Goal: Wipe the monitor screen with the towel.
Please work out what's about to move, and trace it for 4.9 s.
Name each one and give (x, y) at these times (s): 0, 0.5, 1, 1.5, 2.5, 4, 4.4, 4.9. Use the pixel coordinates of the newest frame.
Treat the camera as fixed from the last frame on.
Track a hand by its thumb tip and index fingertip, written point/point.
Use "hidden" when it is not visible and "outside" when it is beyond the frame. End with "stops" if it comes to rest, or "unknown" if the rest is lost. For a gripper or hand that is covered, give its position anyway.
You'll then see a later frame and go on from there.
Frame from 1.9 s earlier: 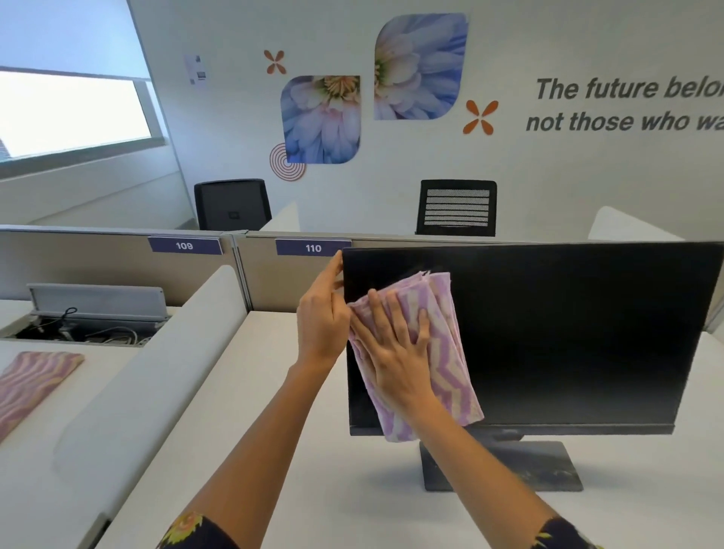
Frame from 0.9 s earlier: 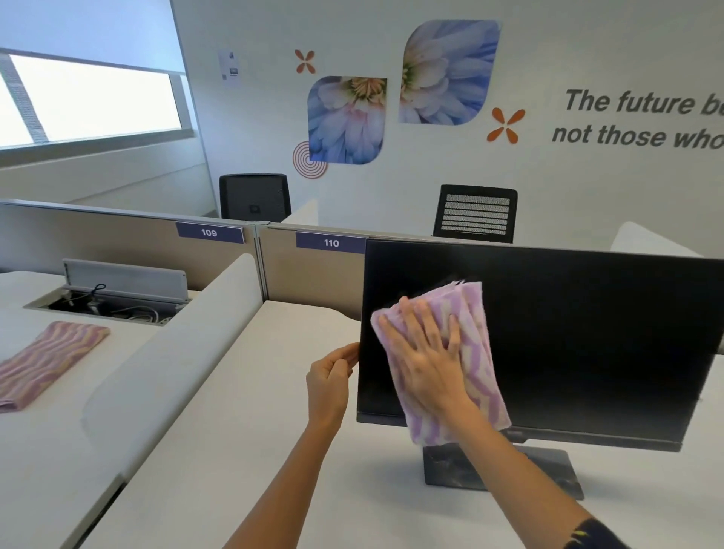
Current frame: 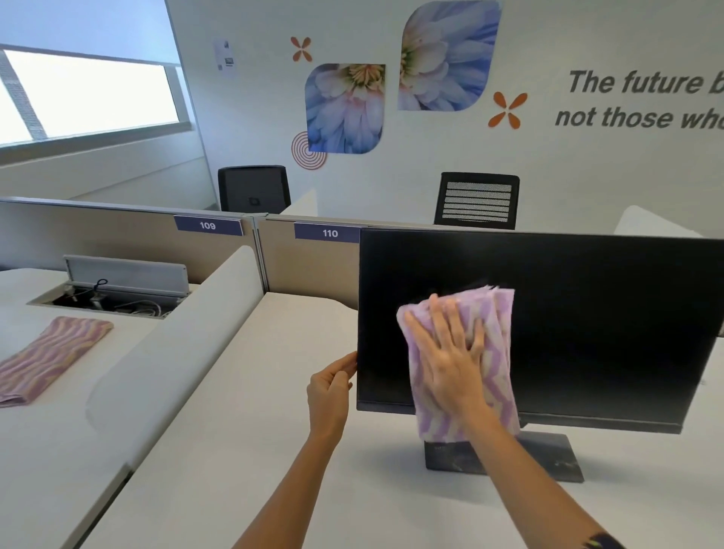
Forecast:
purple and cream zigzag towel: (464, 362) (417, 377) (449, 387) (424, 414) (431, 420) (435, 425) (441, 429) (457, 427)
left hand: (343, 370)/(356, 351) (345, 381)/(357, 360) (341, 393)/(354, 375) (344, 401)/(356, 382) (341, 405)/(355, 388) stops
right hand: (423, 344)/(418, 304) (366, 375)/(359, 335) (403, 379)/(395, 339) (379, 420)/(362, 382) (383, 431)/(366, 391) (392, 429)/(369, 390) (401, 435)/(381, 394) (417, 433)/(397, 392)

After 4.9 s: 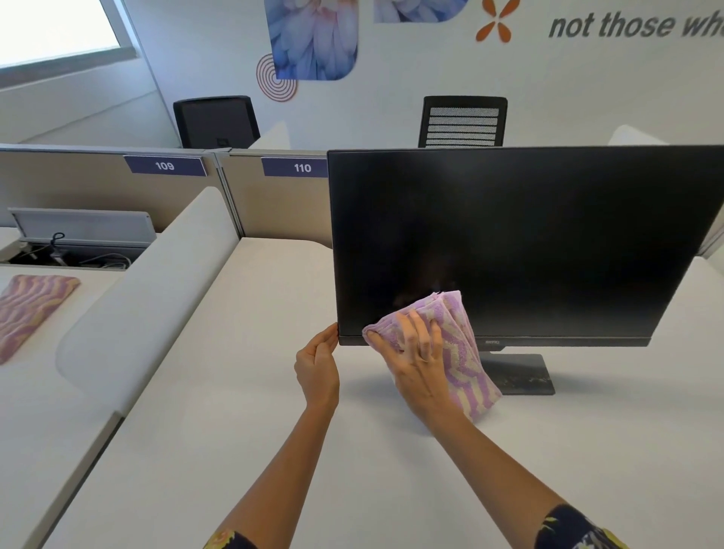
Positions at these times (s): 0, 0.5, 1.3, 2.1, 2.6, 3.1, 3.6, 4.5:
purple and cream zigzag towel: (438, 354) (457, 371) (430, 346) (497, 374) (485, 376) (494, 320) (495, 359) (469, 334)
left hand: (324, 343)/(336, 323) (327, 341)/(336, 326) (321, 340)/(338, 323) (325, 339)/(338, 324) (328, 335)/(333, 324) (350, 326)/(337, 306) (360, 334)/(336, 306) (360, 333)/(337, 307)
right hand: (400, 362)/(378, 325) (419, 370)/(410, 331) (392, 356)/(371, 325) (444, 362)/(442, 330) (438, 364)/(450, 327) (448, 297)/(463, 257) (440, 368)/(440, 329) (421, 342)/(412, 310)

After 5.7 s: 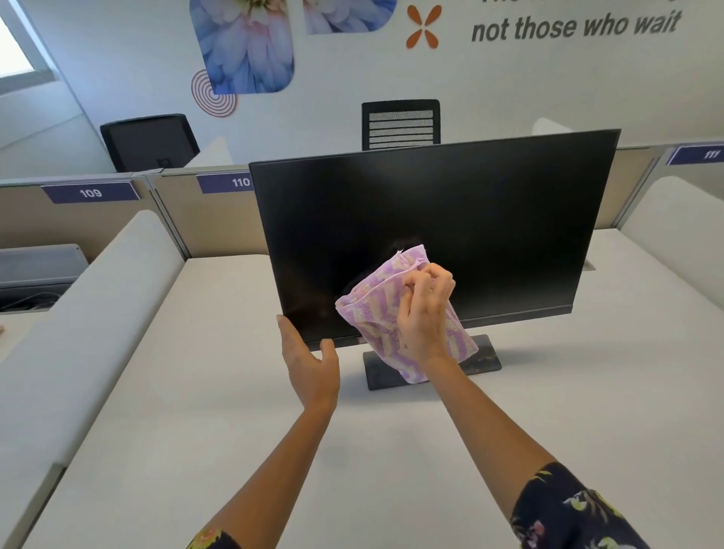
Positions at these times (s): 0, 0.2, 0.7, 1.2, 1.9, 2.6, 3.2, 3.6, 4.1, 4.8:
purple and cream zigzag towel: (405, 316) (404, 316) (407, 319) (465, 345) (453, 351) (437, 349) (442, 348) (515, 338) (496, 342) (533, 341)
left hand: (323, 338)/(283, 315) (325, 338)/(283, 314) (330, 342)/(293, 314) (360, 350)/(345, 314) (364, 362)/(354, 319) (370, 355)/(356, 318) (385, 348)/(370, 316) (368, 363)/(368, 318) (371, 365)/(377, 316) (385, 369)/(386, 319)
right hand: (404, 285)/(408, 278) (408, 283)/(416, 281) (362, 313)/(381, 283) (430, 354)/(438, 322) (406, 363)/(413, 333) (389, 356)/(392, 328) (387, 354)/(391, 326) (499, 307)/(505, 298) (443, 330)/(454, 318) (496, 314)/(506, 310)

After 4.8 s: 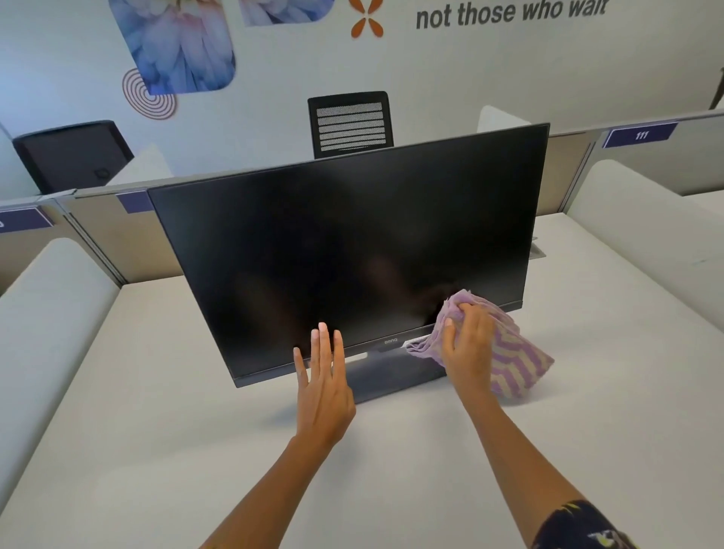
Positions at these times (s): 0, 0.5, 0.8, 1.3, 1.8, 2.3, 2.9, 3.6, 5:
purple and cream zigzag towel: (486, 344) (464, 352) (527, 334) (494, 338) (510, 333) (448, 347) (397, 358) (408, 355) (338, 364)
left hand: (340, 390)/(336, 337) (368, 379)/(363, 328) (372, 382)/(366, 331) (369, 382)/(366, 331) (369, 382)/(366, 327) (338, 389)/(326, 338) (291, 412)/(266, 368) (288, 426)/(257, 381) (233, 398)/(234, 384)
right hand: (448, 320)/(458, 313) (420, 355)/(425, 330) (488, 311)/(493, 303) (449, 331)/(450, 319) (456, 325)/(463, 314) (393, 354)/(393, 335) (333, 376)/(331, 355) (368, 375)/(347, 348) (296, 382)/(264, 374)

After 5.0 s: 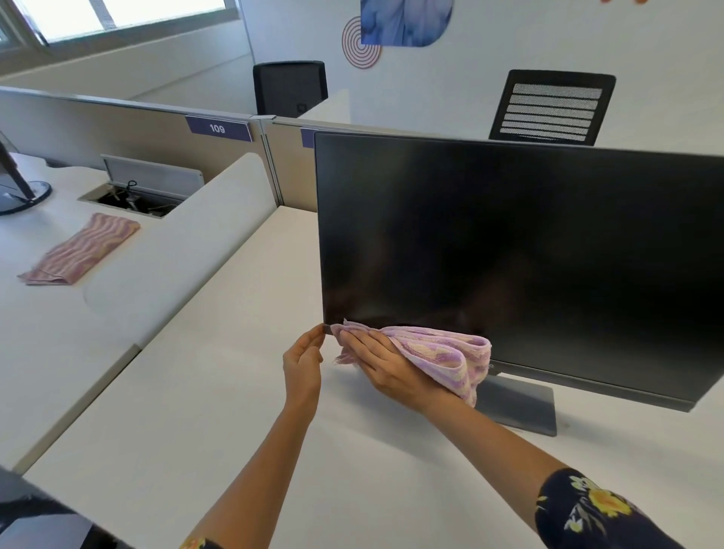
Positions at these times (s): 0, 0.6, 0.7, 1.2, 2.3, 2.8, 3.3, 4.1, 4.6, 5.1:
purple and cream zigzag towel: (419, 358) (479, 374) (493, 379) (519, 394) (674, 478) (713, 446) (656, 444) (574, 428) (527, 426) (475, 427)
left hand: (317, 337)/(323, 326) (332, 340)/(326, 330) (332, 345)/(326, 332) (388, 362)/(397, 353) (469, 409)/(509, 369) (466, 409)/(510, 367) (466, 407)/(508, 368) (473, 416)/(505, 372) (470, 410)/(450, 358) (433, 406)/(444, 416)
right hand: (373, 353)/(349, 331) (441, 369)/(410, 350) (453, 373)/(421, 353) (475, 406)/(460, 362) (713, 457)/(712, 428) (723, 411)/(722, 388) (658, 409)/(655, 394) (539, 381)/(543, 367) (495, 402)/(491, 388) (508, 440)/(515, 417)

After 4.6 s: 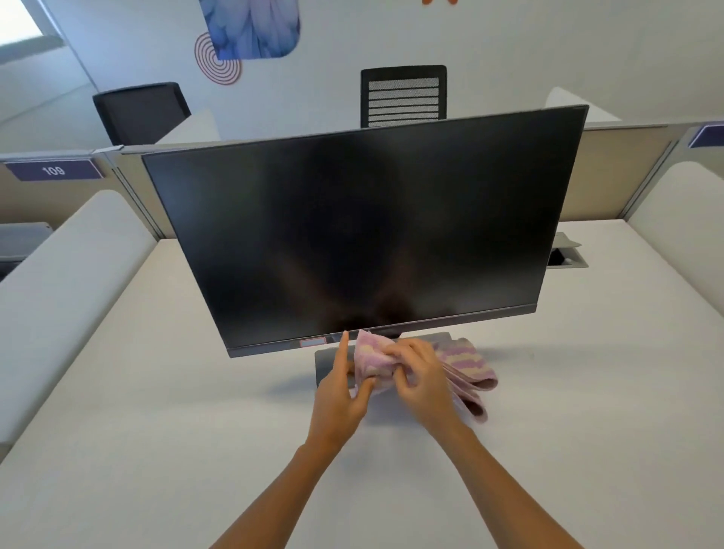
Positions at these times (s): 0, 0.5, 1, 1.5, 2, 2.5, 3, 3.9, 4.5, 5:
purple and cream zigzag towel: (424, 371) (388, 389) (378, 379) (383, 373) (399, 373) (392, 372) (394, 371) (401, 370) (411, 364) (450, 371)
left hand: (377, 375)/(350, 336) (347, 385)/(360, 390) (326, 365)/(311, 357) (318, 380)/(305, 361) (313, 399)/(304, 372) (318, 400)/(309, 375) stops
right hand: (393, 360)/(391, 350) (416, 389)/(419, 368) (404, 369)/(424, 343) (322, 376)/(338, 351) (347, 378)/(358, 359) (336, 379)/(340, 355) (333, 374)/(337, 354) (345, 381)/(344, 360) (358, 368)/(358, 355) (392, 357)/(396, 351)

